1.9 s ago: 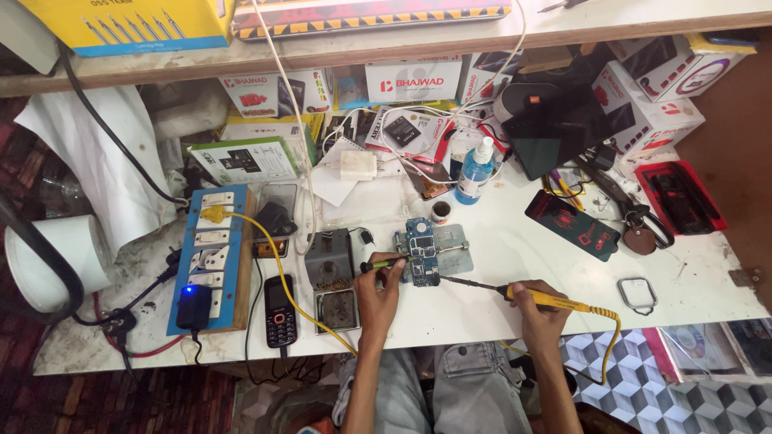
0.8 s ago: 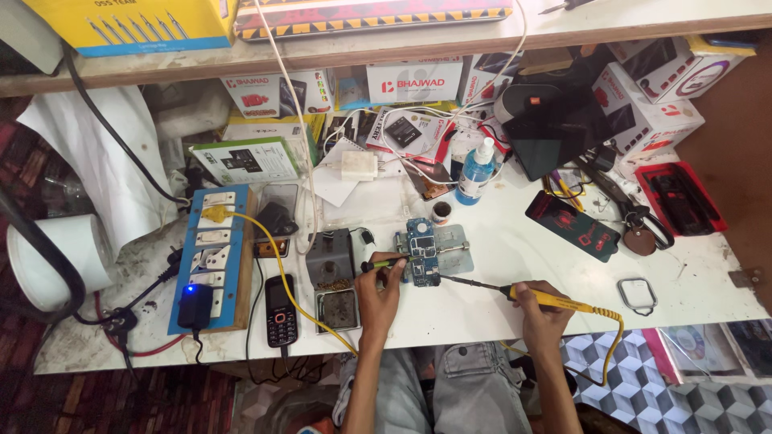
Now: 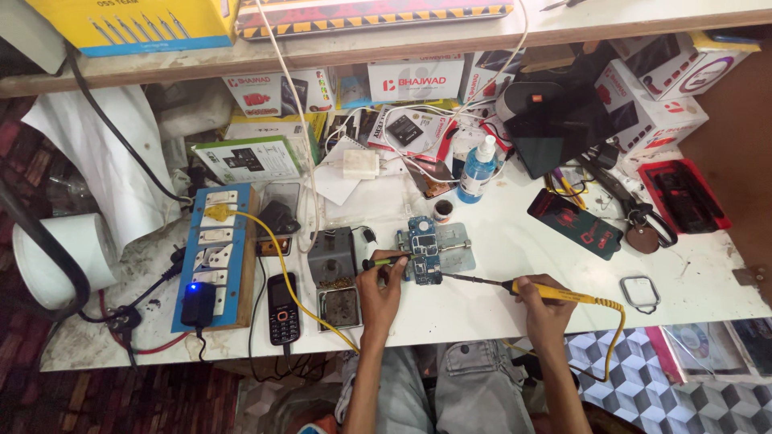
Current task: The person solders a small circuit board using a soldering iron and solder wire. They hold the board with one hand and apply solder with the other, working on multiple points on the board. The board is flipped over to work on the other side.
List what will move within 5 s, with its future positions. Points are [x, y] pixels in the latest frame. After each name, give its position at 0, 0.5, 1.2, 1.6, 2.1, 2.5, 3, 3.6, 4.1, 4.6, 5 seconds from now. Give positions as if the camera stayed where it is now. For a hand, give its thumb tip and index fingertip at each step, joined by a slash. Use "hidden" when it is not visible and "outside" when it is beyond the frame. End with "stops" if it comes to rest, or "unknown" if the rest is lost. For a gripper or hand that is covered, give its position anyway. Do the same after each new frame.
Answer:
yellow soldering iron: [533, 288] [527, 267] [529, 265] [527, 265] [527, 264] [527, 263] [527, 266] stops
right hand: [522, 278]/[517, 283] [515, 261]/[512, 263] [517, 257]/[515, 261] [515, 258]/[513, 264] [515, 256]/[512, 261] [517, 254]/[513, 260] [516, 256]/[513, 264] [514, 256]/[512, 263] [515, 259]/[512, 264] [505, 262]/[502, 267] [509, 262]/[506, 265]

